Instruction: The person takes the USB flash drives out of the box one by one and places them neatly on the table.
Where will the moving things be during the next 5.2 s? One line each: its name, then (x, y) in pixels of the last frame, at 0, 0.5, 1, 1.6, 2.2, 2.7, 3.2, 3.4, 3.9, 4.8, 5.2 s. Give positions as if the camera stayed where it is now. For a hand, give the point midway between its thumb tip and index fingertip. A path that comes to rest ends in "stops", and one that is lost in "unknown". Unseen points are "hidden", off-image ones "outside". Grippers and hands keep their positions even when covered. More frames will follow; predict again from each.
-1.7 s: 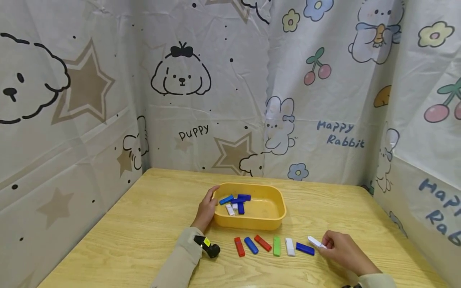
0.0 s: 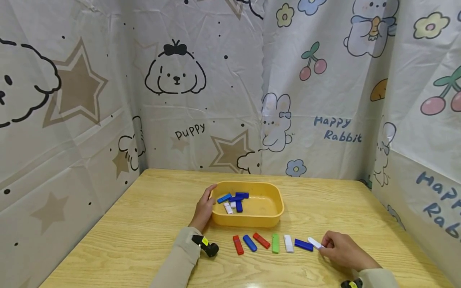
right hand: (313, 244) (312, 244) (312, 244) (312, 244) (311, 240) (311, 240) (310, 231) (305, 224) (277, 206) (241, 208) (237, 209)

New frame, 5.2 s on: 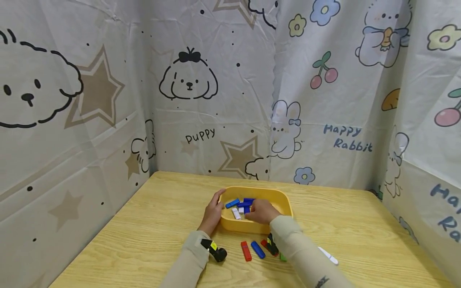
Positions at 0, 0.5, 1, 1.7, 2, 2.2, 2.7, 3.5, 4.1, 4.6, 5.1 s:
dark blue USB flash drive: (247, 210) (247, 210) (247, 210) (247, 209) (247, 208) (247, 207) (248, 202) (255, 214) (255, 246) (252, 263) (252, 269)
right hand: (245, 214) (242, 214) (243, 213) (244, 212) (244, 211) (244, 210) (247, 205) (252, 217) (252, 247) (250, 266) (250, 271)

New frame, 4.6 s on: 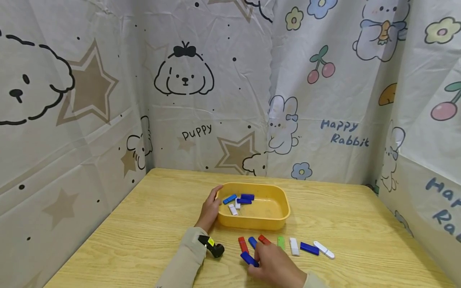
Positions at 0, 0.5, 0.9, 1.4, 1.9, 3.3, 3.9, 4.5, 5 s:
right hand: (247, 262) (247, 267) (247, 269) (246, 268) (246, 269) (247, 244) (237, 208) (235, 203) (230, 207)

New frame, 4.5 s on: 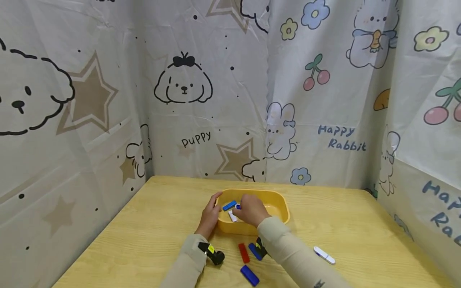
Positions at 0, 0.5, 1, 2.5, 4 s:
white capped USB flash drive: (233, 216) (233, 218) (232, 213) (232, 214) (246, 207)
right hand: (234, 209) (229, 213) (229, 215) (230, 214) (245, 212)

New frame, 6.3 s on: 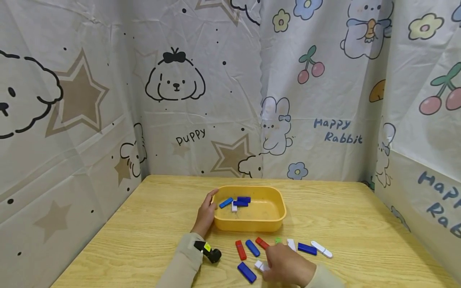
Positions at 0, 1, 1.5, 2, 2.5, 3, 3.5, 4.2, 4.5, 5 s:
right hand: (264, 269) (264, 271) (264, 271) (263, 272) (263, 269) (260, 242) (255, 219) (248, 211) (245, 210) (242, 207)

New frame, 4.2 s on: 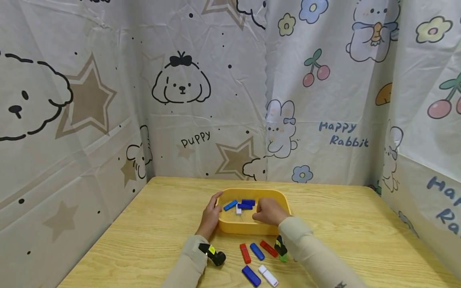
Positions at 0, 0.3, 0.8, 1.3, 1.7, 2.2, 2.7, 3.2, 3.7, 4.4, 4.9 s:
dark blue USB flash drive: (245, 206) (245, 206) (245, 206) (245, 206) (247, 210) (248, 211) (250, 208) (258, 205) (276, 221) (283, 257) (283, 268)
right hand: (253, 214) (249, 213) (246, 210) (241, 209) (244, 213) (246, 215) (248, 212) (255, 209) (272, 224) (279, 259) (280, 269)

